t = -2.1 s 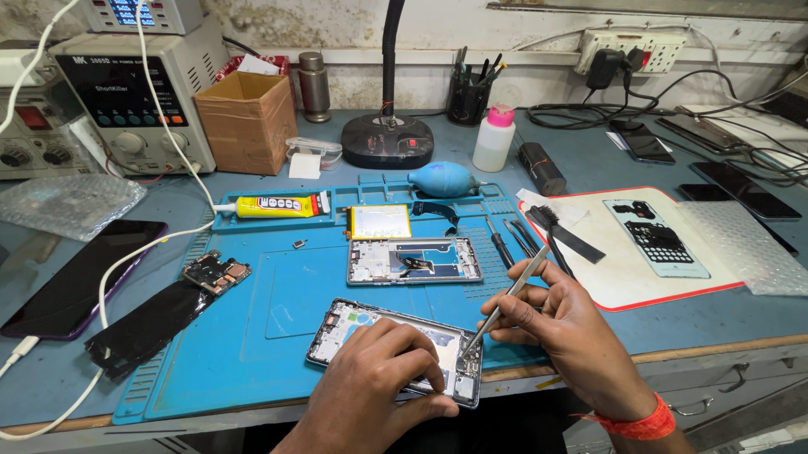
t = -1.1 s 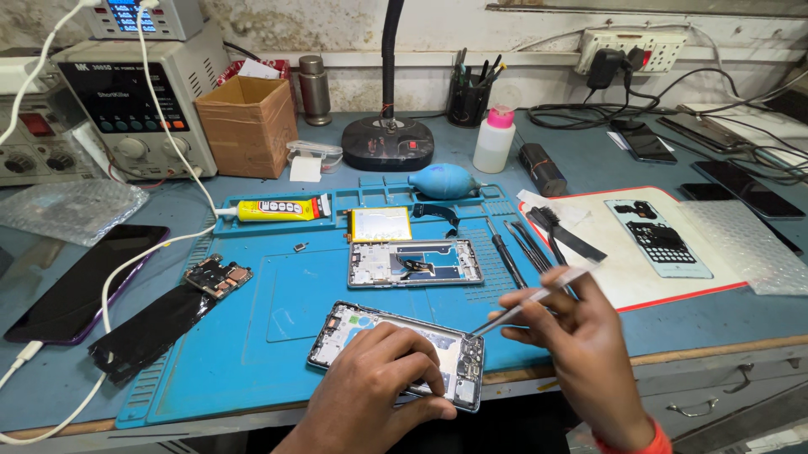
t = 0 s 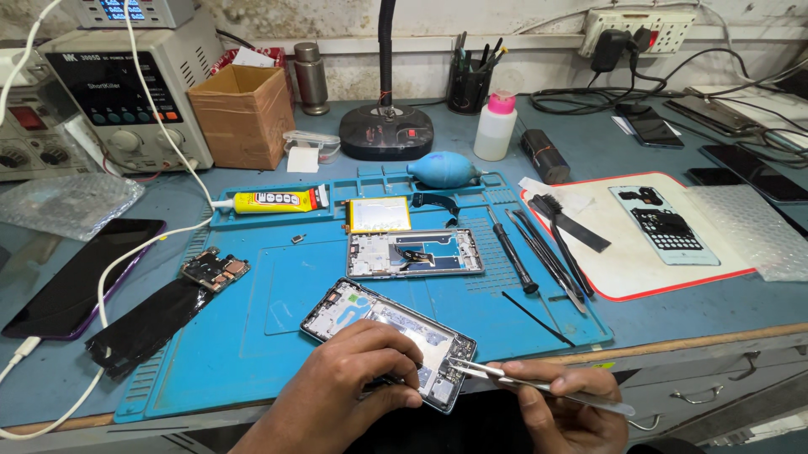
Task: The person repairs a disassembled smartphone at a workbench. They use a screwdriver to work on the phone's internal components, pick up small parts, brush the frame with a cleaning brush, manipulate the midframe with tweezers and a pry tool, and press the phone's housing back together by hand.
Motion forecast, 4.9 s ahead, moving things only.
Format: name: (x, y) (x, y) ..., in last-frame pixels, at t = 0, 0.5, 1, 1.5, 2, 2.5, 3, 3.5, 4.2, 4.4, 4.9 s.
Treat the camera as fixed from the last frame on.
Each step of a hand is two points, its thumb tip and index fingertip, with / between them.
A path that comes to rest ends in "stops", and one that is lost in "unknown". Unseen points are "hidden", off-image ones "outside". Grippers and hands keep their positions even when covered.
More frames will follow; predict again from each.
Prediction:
left hand: (418, 404)/(408, 388) (421, 406)/(409, 387) (420, 404)/(407, 388) (419, 406)/(407, 387) (420, 406)/(408, 389) (419, 402)/(407, 385) (421, 402)/(406, 387) (421, 403)/(406, 385) (421, 402)/(406, 386) (424, 401)/(409, 385) (435, 361)/(442, 359)

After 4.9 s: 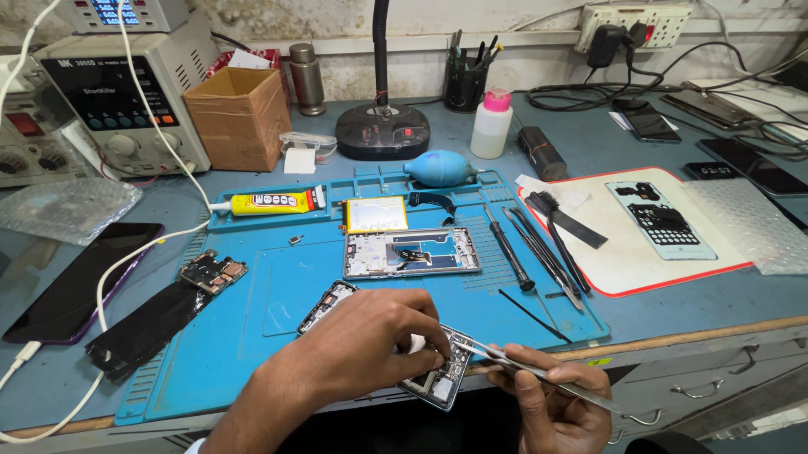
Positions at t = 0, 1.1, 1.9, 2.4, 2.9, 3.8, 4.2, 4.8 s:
silver metal tweezers: (535, 372) (583, 252) hidden hidden hidden hidden hidden hidden
black precision screwdriver: (509, 253) (509, 253) (486, 255) (492, 254) (499, 248) (524, 248) (495, 279) (486, 285)
left hand: (434, 359)/(441, 356) (402, 295)/(415, 290) (357, 304)/(363, 297) (275, 322)/(287, 339) (189, 388)/(195, 370) (164, 395)/(160, 389) (163, 403)/(162, 390) (277, 403)/(275, 387)
right hand: (528, 370)/(550, 367) (577, 238)/(579, 202) (489, 248)/(519, 252) (486, 259)/(513, 270) (499, 258)/(503, 231) (513, 260)/(516, 198) (488, 299)/(493, 216) (479, 304)/(478, 223)

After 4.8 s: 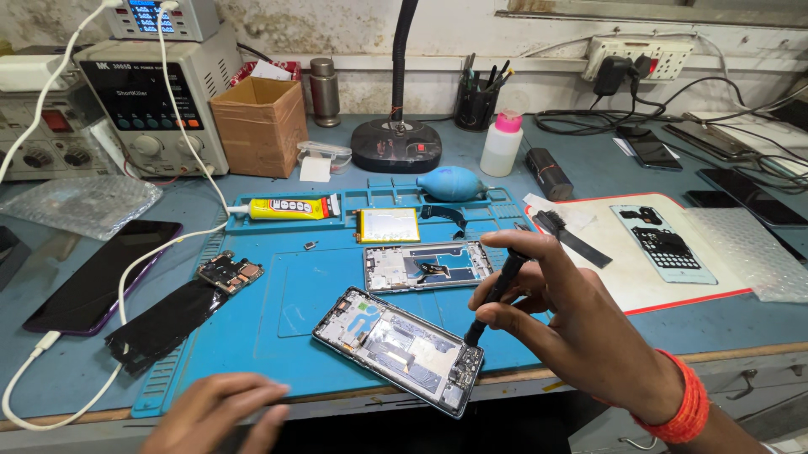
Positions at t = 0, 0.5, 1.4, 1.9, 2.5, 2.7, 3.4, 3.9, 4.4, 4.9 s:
black precision screwdriver: (495, 298) (475, 295) (477, 297) (478, 281) (477, 278) (475, 277) (485, 274) (486, 277) (491, 280) (529, 221)
left hand: (279, 408)/(277, 392) (437, 427)/(423, 356) (440, 422)/(423, 363) (472, 396)/(434, 343) (454, 361)/(437, 319) (450, 342)/(441, 318) (452, 329)/(452, 323) stops
right hand: (487, 316)/(489, 238) (461, 310)/(459, 237) (457, 308)/(442, 268) (467, 307)/(460, 261) (484, 285)/(514, 263) (462, 294)/(444, 251) (471, 298)/(450, 271) (493, 285)/(489, 265) (500, 282)/(511, 281) (539, 228)/(526, 212)

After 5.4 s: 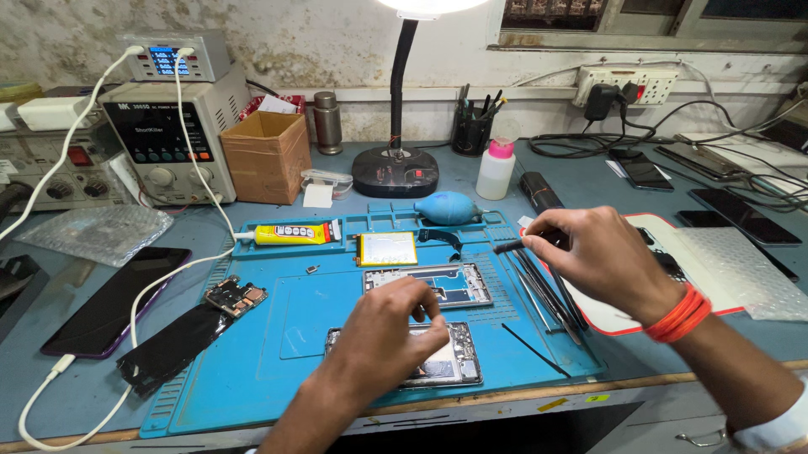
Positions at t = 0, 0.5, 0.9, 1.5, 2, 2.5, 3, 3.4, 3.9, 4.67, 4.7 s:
black precision screwdriver: (524, 241) (512, 274) (512, 276) (518, 272) (499, 279) stops
left hand: (443, 322)/(430, 319) (294, 279)/(287, 274) (280, 286)/(277, 281) (272, 278)/(279, 270) (454, 373)/(457, 349) (449, 356)/(454, 346) (452, 359)/(464, 348) (454, 359)/(465, 353) (455, 356)/(461, 357) (450, 345)/(463, 350) (449, 345)/(461, 351)
right hand: (526, 242)/(534, 236) (517, 280)/(519, 268) (514, 282)/(517, 266) (521, 279)/(523, 266) (503, 300)/(501, 283) (468, 359)/(467, 343) (484, 331)/(483, 322) (485, 330)/(484, 324) stops

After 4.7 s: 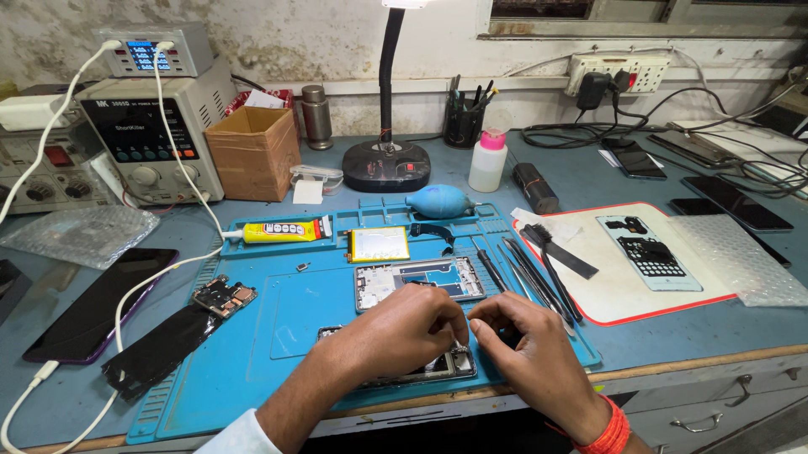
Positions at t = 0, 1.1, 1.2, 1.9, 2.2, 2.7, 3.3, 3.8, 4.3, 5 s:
tiny dark phone component: (460, 348) hidden hidden hidden (265, 277) stops
left hand: (444, 339)/(456, 345) (263, 275)/(270, 266) (260, 273)/(267, 264) (300, 282)/(303, 267) (345, 346)/(344, 317) (348, 344)/(348, 327) (340, 336)/(337, 326) (354, 338)/(353, 324) (357, 335)/(350, 324) (353, 325)/(350, 319)
right hand: (474, 325)/(474, 322) (472, 328)/(473, 320) (470, 329)/(471, 322) (459, 351)/(463, 346) (466, 348)/(455, 337) (457, 336)/(451, 326) (455, 330)/(458, 323) (454, 330)/(457, 324) (452, 331)/(450, 312) (455, 331)/(446, 311)

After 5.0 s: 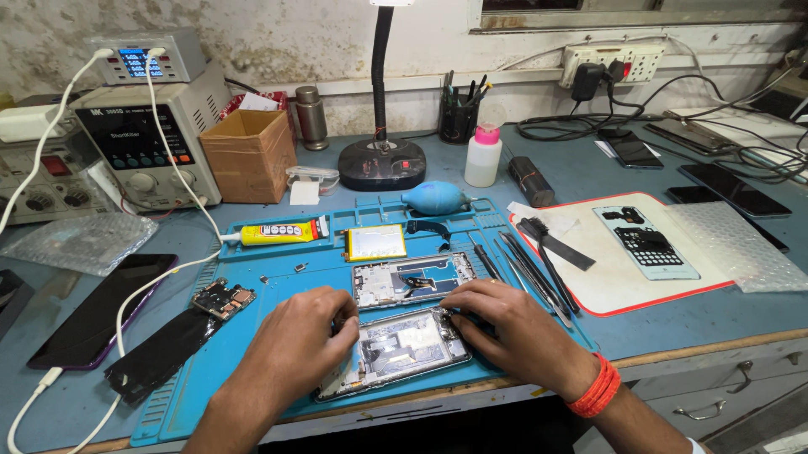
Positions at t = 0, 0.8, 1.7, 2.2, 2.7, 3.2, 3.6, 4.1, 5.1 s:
left hand: (353, 323)/(350, 318) (354, 328)/(348, 325) (365, 342)/(358, 334) (368, 339)/(359, 335) (364, 325)/(356, 319) (374, 293)/(376, 304) (387, 278)/(398, 288) (378, 282)/(372, 277) (431, 386)/(431, 313)
right hand: (455, 326)/(445, 307) (456, 326)/(446, 308) (452, 331)/(442, 312) (452, 330)/(442, 312) (450, 330)/(442, 313) (451, 331)/(443, 314) (451, 331)/(443, 313) (460, 318)/(442, 302) (491, 343)/(483, 322)

